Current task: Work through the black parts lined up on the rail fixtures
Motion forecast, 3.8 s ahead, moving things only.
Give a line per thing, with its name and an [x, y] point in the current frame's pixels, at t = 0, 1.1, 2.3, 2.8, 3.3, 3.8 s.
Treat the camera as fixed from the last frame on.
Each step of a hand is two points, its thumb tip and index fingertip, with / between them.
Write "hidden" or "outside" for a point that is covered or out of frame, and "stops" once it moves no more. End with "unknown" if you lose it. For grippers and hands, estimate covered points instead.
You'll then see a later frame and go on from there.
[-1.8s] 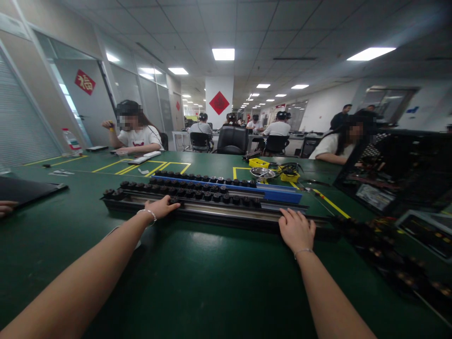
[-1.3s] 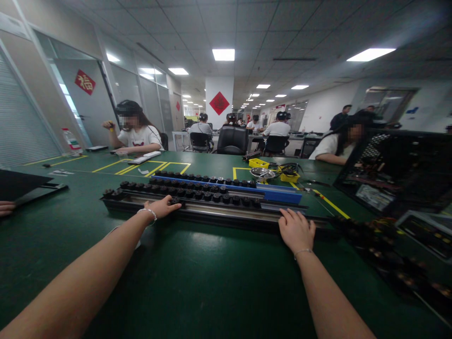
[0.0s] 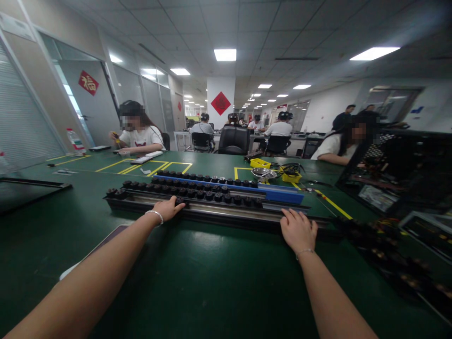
small black plastic part with metal contacts: [179, 200] [184, 200] hidden [192, 202] stops

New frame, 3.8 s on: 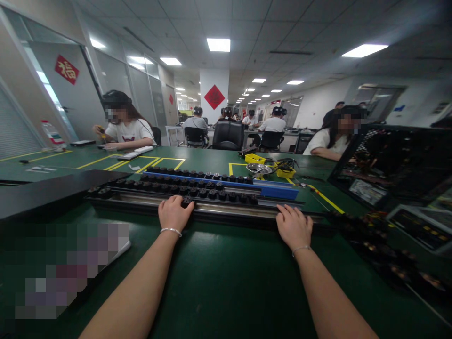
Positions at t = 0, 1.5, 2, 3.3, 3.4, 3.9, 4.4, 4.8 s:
small black plastic part with metal contacts: [187, 200] [193, 201] [193, 201] [196, 201] [196, 202] [198, 202] stops
left hand: [191, 202]/[185, 201] [196, 202]/[191, 200] [198, 203]/[192, 200] [200, 203]/[194, 201] [200, 203]/[194, 202] [202, 203]/[196, 204] stops

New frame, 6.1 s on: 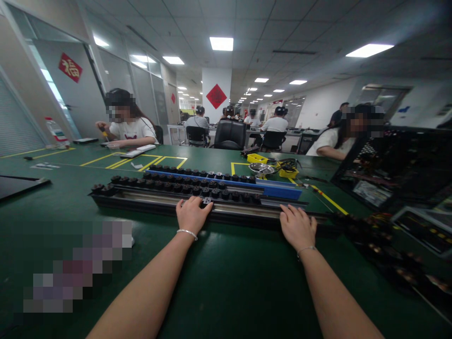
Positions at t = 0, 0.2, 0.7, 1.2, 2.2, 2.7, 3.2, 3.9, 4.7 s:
small black plastic part with metal contacts: [207, 201] [208, 200] [210, 201] [210, 201] [213, 202] [215, 202] [217, 202] [219, 203] [223, 204]
left hand: [211, 203]/[205, 204] [211, 203]/[205, 204] [213, 204]/[207, 204] [214, 204]/[208, 204] [216, 204]/[212, 205] [216, 205]/[213, 205] [213, 204]/[214, 205] [215, 205]/[214, 204] [218, 207]/[218, 206]

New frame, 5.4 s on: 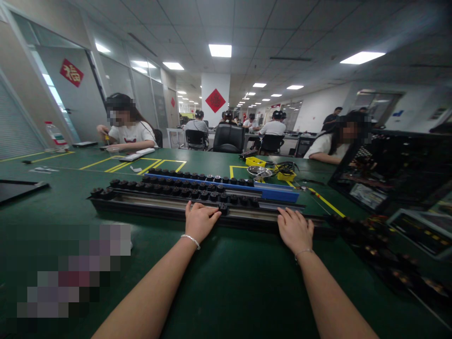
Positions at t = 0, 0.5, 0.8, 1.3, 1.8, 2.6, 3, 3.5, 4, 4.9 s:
small black plastic part with metal contacts: [223, 207] [225, 208] [225, 208] [227, 209] [228, 209] [229, 209] [230, 209] [231, 209] [233, 209] [238, 209]
right hand: [281, 216]/[278, 209] [281, 216]/[279, 209] [281, 215]/[279, 209] [281, 216]/[279, 209] [276, 216]/[274, 209] [241, 229]/[234, 214] [242, 230]/[234, 215] [243, 230]/[235, 215] [245, 230]/[237, 215] [248, 230]/[241, 215]

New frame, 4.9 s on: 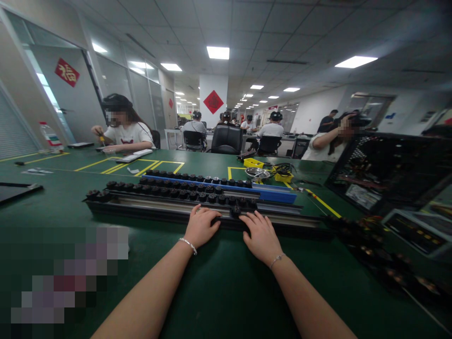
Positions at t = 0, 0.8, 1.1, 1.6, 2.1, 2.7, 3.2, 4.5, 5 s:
small black plastic part with metal contacts: [236, 211] [237, 211] [239, 211] [241, 212] [243, 212] [247, 211] [249, 212] [253, 213] [254, 213]
right hand: [247, 232]/[240, 217] [249, 231]/[242, 217] [250, 230]/[243, 218] [256, 231]/[246, 218] [261, 229]/[248, 219] [264, 228]/[251, 219] [265, 228]/[253, 220] [269, 227]/[257, 221] [273, 227]/[257, 221]

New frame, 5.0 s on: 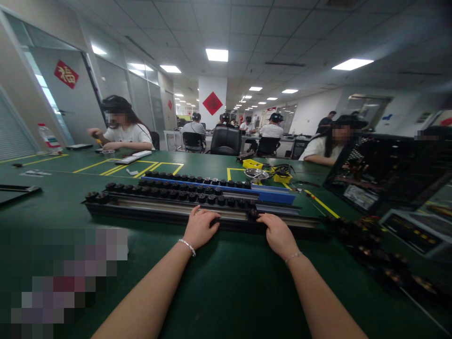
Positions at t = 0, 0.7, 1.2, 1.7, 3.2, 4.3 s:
small black plastic part with metal contacts: [253, 214] [254, 214] [256, 215] [257, 215] [261, 216] [265, 216]
right hand: [272, 228]/[256, 222] [273, 229]/[257, 222] [275, 228]/[259, 222] [276, 228]/[261, 222] [279, 226]/[265, 222] [280, 225]/[268, 223]

